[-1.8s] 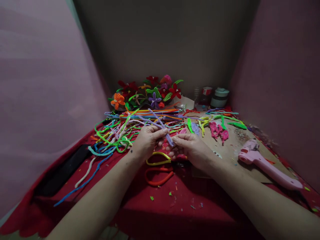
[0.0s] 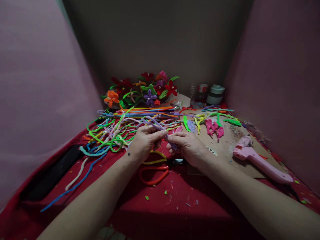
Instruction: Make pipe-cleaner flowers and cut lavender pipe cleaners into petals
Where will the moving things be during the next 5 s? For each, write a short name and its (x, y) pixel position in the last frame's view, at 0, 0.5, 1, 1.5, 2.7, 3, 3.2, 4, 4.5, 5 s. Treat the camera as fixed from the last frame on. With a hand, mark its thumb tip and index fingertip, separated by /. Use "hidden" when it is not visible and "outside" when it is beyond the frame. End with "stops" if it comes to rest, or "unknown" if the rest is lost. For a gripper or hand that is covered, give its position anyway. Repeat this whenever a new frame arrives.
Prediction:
lavender pipe cleaner: (166, 135) (167, 134) (165, 139) (168, 137) (163, 132) (169, 141) (170, 143) (169, 132) (168, 136) (169, 137)
left hand: (169, 132)/(165, 138) (167, 136)/(170, 136) (167, 141)/(167, 143) (167, 136)/(167, 135) (165, 135)/(160, 141) (168, 139)/(164, 145) (166, 137)/(163, 143) (167, 140)/(164, 145) (167, 131)/(164, 134) (172, 135)/(168, 139)
right hand: (167, 138)/(168, 141) (170, 137)/(171, 140) (170, 143)/(172, 147) (171, 136)/(172, 143) (170, 135)/(166, 134) (169, 137)/(169, 141) (168, 141)/(170, 148) (172, 135)/(176, 138) (168, 138)/(172, 144) (171, 139)/(175, 145)

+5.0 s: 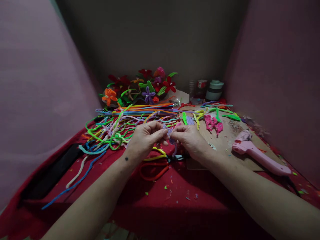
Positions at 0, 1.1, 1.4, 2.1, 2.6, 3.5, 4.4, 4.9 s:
lavender pipe cleaner: (168, 133) (170, 135) (172, 132) (173, 133) (171, 132) (166, 128) stops
left hand: (170, 130)/(167, 135) (173, 136)/(165, 140) (174, 139)/(169, 135) (173, 142)/(172, 139) (173, 134)/(171, 139) (171, 135)/(168, 136) (173, 133)/(170, 130) (173, 135)/(170, 134)
right hand: (169, 135)/(174, 140) (169, 134)/(175, 139) (171, 130)/(173, 133) (173, 128)/(176, 133) (171, 127)/(174, 134) (171, 126)/(173, 130) (172, 126)/(175, 139) (171, 129)/(177, 130)

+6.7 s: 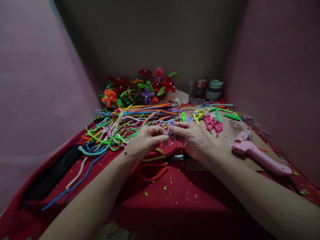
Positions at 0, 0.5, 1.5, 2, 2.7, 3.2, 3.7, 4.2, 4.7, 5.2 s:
lavender pipe cleaner: (170, 129) (170, 129) (166, 134) (166, 140) (163, 134) (169, 129) (170, 130) (172, 129) (170, 133) (167, 137)
left hand: (170, 139)/(167, 142) (169, 139)/(165, 144) (165, 129)/(165, 127) (162, 130)/(165, 129) (162, 122)/(161, 130) (169, 129)/(167, 135) (170, 133)/(172, 131) (175, 128)/(173, 128) (170, 129)/(171, 131) (166, 128)/(166, 132)
right hand: (169, 128)/(170, 131) (171, 129)/(168, 126) (163, 133)/(169, 142) (161, 140)/(168, 149) (161, 135)/(166, 141) (168, 132)/(171, 135) (170, 133)/(174, 136) (171, 134)/(174, 133) (169, 136)/(172, 137) (164, 139)/(171, 143)

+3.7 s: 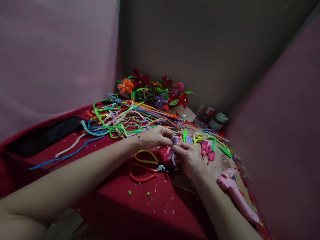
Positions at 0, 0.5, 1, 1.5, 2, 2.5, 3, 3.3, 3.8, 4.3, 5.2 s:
lavender pipe cleaner: (174, 143) (176, 143) (173, 145) (169, 148) (167, 153) (174, 144) (178, 141) (176, 143) (177, 143) (180, 144) (179, 141)
left hand: (173, 146)/(176, 145) (179, 143)/(177, 142) (175, 142)/(175, 144) (171, 140)/(170, 143) (173, 142)/(169, 146) (168, 147)/(165, 152) (177, 146)/(174, 147) (176, 148)/(172, 151) (172, 146)/(169, 149) (174, 147)/(175, 150) (176, 147)/(173, 150)
right hand: (174, 146)/(175, 150) (174, 147)/(176, 148) (171, 148)/(173, 149) (167, 149)/(170, 155) (166, 151)/(170, 158) (172, 145)/(174, 151) (176, 143)/(177, 146) (179, 141)/(177, 144) (176, 144)/(176, 145) (177, 148)/(179, 142) (177, 142)/(176, 142)

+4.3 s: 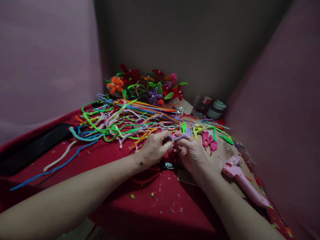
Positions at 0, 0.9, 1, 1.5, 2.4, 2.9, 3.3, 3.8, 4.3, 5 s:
left hand: (174, 141)/(175, 144) (176, 141)/(173, 144) (175, 142)/(173, 144) (174, 142)/(173, 143) (173, 145)/(174, 148) (174, 142)/(169, 148) (164, 136)/(167, 135) (172, 139)/(173, 139) (167, 125)/(163, 131) (171, 143)/(168, 148)
right hand: (177, 142)/(178, 135) (176, 136)/(175, 136) (176, 137)/(174, 138) (175, 137)/(176, 138) (174, 139)/(179, 144) (176, 138)/(176, 142) (176, 137)/(177, 141) (174, 140)/(175, 144) (173, 140)/(173, 144) (174, 138)/(176, 144)

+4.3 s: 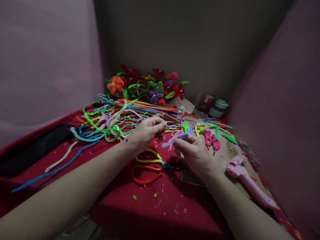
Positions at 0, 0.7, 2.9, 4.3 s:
lavender pipe cleaner: (178, 138) (182, 137) (186, 120) (188, 128)
left hand: (169, 125)/(165, 130) (173, 143)/(170, 147) (182, 129)/(174, 133) (157, 144)/(163, 131)
right hand: (176, 140)/(176, 144) (176, 138)/(178, 143) (166, 150)/(169, 158) (171, 148)/(173, 159)

